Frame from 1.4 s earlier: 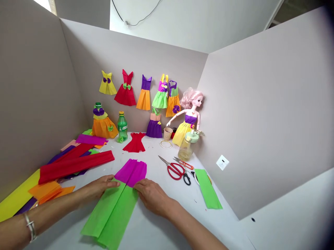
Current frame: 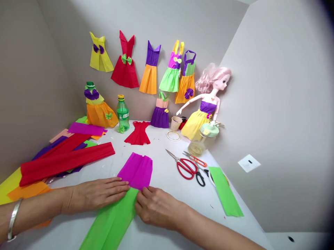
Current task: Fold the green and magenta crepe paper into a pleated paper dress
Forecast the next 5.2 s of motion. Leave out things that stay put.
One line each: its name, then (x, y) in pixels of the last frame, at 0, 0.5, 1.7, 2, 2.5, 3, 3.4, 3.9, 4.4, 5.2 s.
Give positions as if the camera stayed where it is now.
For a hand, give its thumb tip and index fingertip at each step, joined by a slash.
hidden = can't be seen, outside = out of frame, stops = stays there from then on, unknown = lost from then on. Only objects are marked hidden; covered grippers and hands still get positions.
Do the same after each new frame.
green and magenta crepe paper: (124, 198) (128, 193) (126, 196) (125, 197) (124, 198) (120, 198) (122, 199) (126, 195) (127, 192) (130, 191)
left hand: (110, 192)/(129, 196) (106, 195)/(127, 196) (109, 198)/(124, 200) (111, 195)/(128, 196) (111, 192)/(123, 195) (113, 192)/(122, 193) (110, 196)/(127, 196) (109, 194)/(128, 194) (107, 195)/(124, 194) (113, 192)/(132, 192)
right hand: (140, 205)/(142, 207) (142, 203)/(143, 206) (135, 210)/(136, 211) (134, 214)/(135, 213) (131, 211)/(133, 213) (134, 206)/(134, 209) (132, 218)/(131, 216) (138, 191)/(130, 185) stops

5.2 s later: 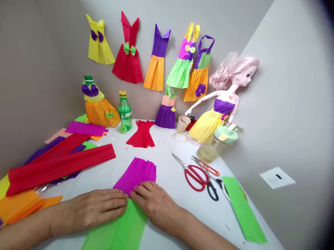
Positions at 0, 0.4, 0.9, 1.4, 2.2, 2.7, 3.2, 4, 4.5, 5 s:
green and magenta crepe paper: (130, 206) (133, 204) (131, 207) (132, 206) (130, 211) (121, 214) (121, 219) (120, 220) (122, 203) (121, 211)
left hand: (110, 208)/(133, 211) (120, 228)/(130, 235) (108, 210)/(127, 218) (119, 230)/(129, 243) (110, 214)/(131, 213) unknown

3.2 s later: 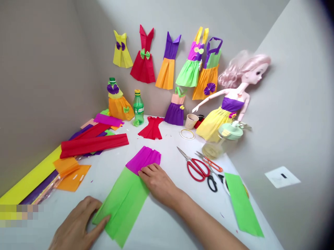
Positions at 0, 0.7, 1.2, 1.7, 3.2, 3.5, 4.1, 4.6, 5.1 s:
green and magenta crepe paper: (130, 189) (129, 189) (132, 177) (131, 182) (137, 176) stops
left hand: (108, 216)/(101, 214) (111, 206)/(107, 191) (103, 203)/(110, 176) unknown

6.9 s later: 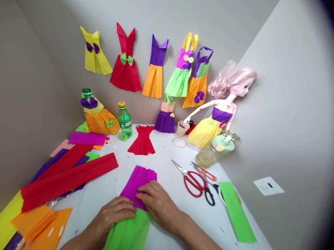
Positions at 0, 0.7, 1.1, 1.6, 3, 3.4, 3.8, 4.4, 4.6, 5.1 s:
green and magenta crepe paper: (136, 208) (136, 208) (136, 206) (134, 205) (132, 214) (131, 218) (130, 216) (136, 206) (134, 205) (138, 196)
left hand: (129, 221)/(135, 217) (129, 221)/(136, 216) (130, 220)/(136, 216) (131, 218)/(136, 217) (130, 219)/(136, 218) (129, 222)/(136, 218) (129, 215)/(135, 217) (127, 216)/(137, 213) (127, 214)/(138, 211) (132, 205)/(132, 210)
right hand: (143, 200)/(135, 196) (147, 172)/(151, 173) (147, 173)/(146, 175) (138, 206)/(134, 208) (141, 211)/(135, 209) (141, 212)/(136, 212) (152, 210)/(137, 206) (143, 224)/(140, 214) (143, 219)/(141, 214) (142, 214)/(142, 211)

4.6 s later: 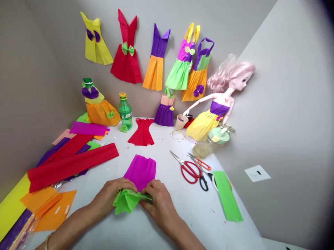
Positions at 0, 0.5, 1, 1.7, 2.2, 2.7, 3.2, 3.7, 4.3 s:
green and magenta crepe paper: (135, 189) (138, 181) (139, 179) (140, 178) (139, 173) (139, 174) (139, 174) (138, 178) (136, 174)
left hand: (128, 196)/(138, 194) (132, 188)/(133, 193) (131, 191)/(137, 185) unknown
right hand: (142, 201)/(141, 197) (141, 197)/(142, 194) (144, 195)/(143, 192) (143, 193)/(143, 189) (144, 191)/(146, 191) (143, 190)/(145, 192) (143, 192)/(144, 194) stops

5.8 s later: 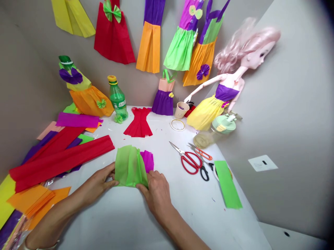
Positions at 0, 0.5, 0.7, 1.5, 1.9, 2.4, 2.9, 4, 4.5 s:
left hand: (121, 181)/(126, 169) (115, 185)/(120, 164) (118, 179)/(121, 165) (129, 209)/(136, 192) (129, 212)/(137, 191) (130, 207)/(139, 193) (133, 210)/(141, 194) (126, 204)/(136, 189) (122, 198)/(135, 192)
right hand: (140, 186)/(143, 185) (140, 186)/(143, 185) (140, 186)/(144, 185) (138, 185)/(143, 184) (142, 183)/(144, 184) (145, 185)/(146, 184) (149, 184)/(152, 186) (140, 179)/(147, 184) (150, 156)/(149, 150)

